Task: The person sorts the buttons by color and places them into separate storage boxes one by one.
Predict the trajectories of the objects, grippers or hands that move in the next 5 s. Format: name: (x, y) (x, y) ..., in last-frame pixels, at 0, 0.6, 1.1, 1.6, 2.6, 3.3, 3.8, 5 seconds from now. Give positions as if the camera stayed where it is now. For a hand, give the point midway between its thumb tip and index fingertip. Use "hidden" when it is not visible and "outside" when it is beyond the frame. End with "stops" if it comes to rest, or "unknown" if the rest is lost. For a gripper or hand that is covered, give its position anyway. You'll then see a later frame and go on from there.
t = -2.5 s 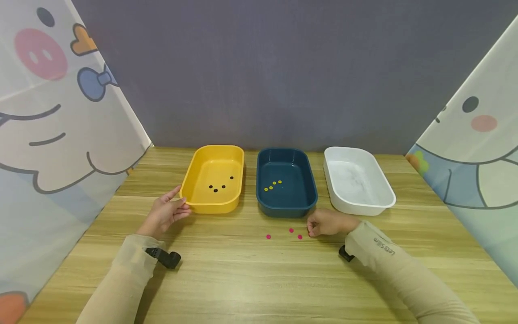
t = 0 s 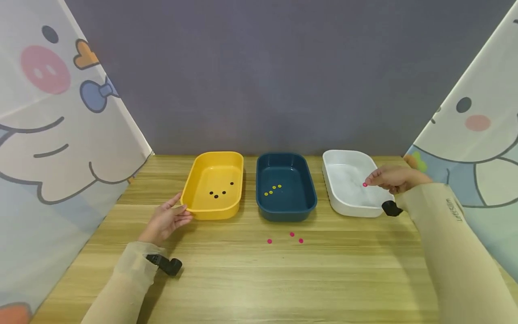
pink button: (365, 184) (357, 165) (353, 168) (345, 171) (345, 167) (349, 169) (341, 180) (341, 180)
right hand: (371, 188) (362, 167) (358, 169) (351, 172) (352, 170) (357, 173) unknown

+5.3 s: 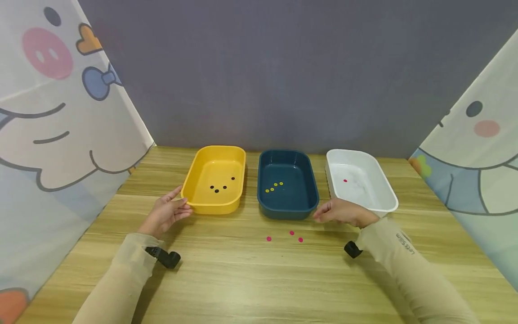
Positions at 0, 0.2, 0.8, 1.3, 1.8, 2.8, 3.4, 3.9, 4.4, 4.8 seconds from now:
pink button: (300, 239) (300, 239) (300, 239) (300, 239) (301, 241) (303, 239) (316, 232) (340, 226) (345, 220) (349, 212)
right hand: (317, 223) (313, 231) (304, 241) (302, 246) (302, 247) (304, 243) (319, 237) (343, 231) (349, 226) (355, 218)

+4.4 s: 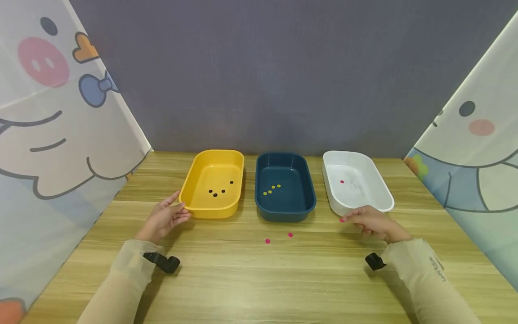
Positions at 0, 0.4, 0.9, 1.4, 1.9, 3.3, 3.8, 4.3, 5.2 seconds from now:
pink button: (342, 220) (346, 212) (351, 202) (352, 191) (349, 181) (345, 166) (345, 167) (346, 173) (336, 190)
right hand: (347, 226) (352, 217) (357, 206) (358, 195) (357, 184) (357, 168) (355, 170) (354, 176) (350, 177)

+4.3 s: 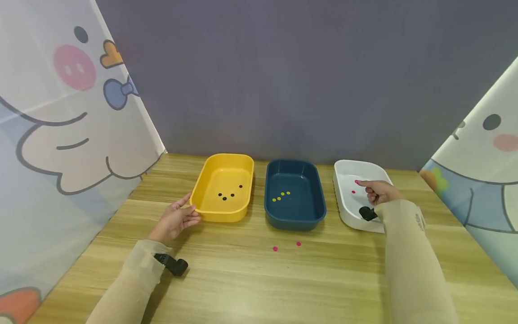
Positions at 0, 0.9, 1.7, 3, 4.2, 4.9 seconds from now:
pink button: (357, 182) (346, 198) stops
right hand: (365, 185) (362, 186) (335, 195) (313, 239) (301, 249) (299, 254)

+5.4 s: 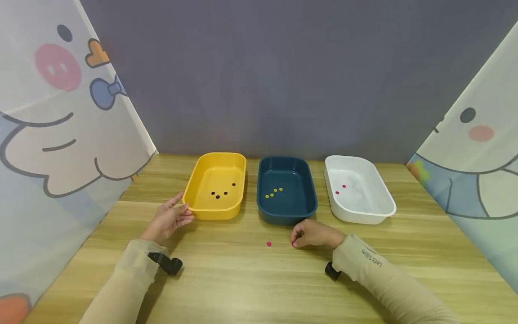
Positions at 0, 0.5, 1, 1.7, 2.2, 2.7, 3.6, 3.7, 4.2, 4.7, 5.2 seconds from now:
pink button: (293, 243) (292, 245) (292, 242) (302, 236) (317, 223) (332, 214) (361, 204) (363, 204) (363, 197) (355, 182) (353, 168)
right hand: (294, 250) (294, 252) (295, 248) (303, 241) (321, 227) (337, 217) (370, 210) (372, 209) (374, 202) (365, 186) (364, 171)

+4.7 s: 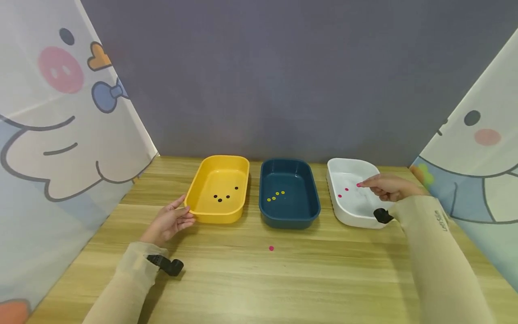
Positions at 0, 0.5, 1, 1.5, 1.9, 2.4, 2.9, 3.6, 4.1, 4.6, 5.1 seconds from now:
pink button: (359, 185) (356, 171) (356, 171) (357, 176) (359, 178) (361, 180) (356, 182) (340, 191) stops
right hand: (369, 189) (367, 174) (366, 174) (364, 180) (365, 182) (367, 183) (365, 185) (357, 182) (354, 170) (344, 167) (331, 173)

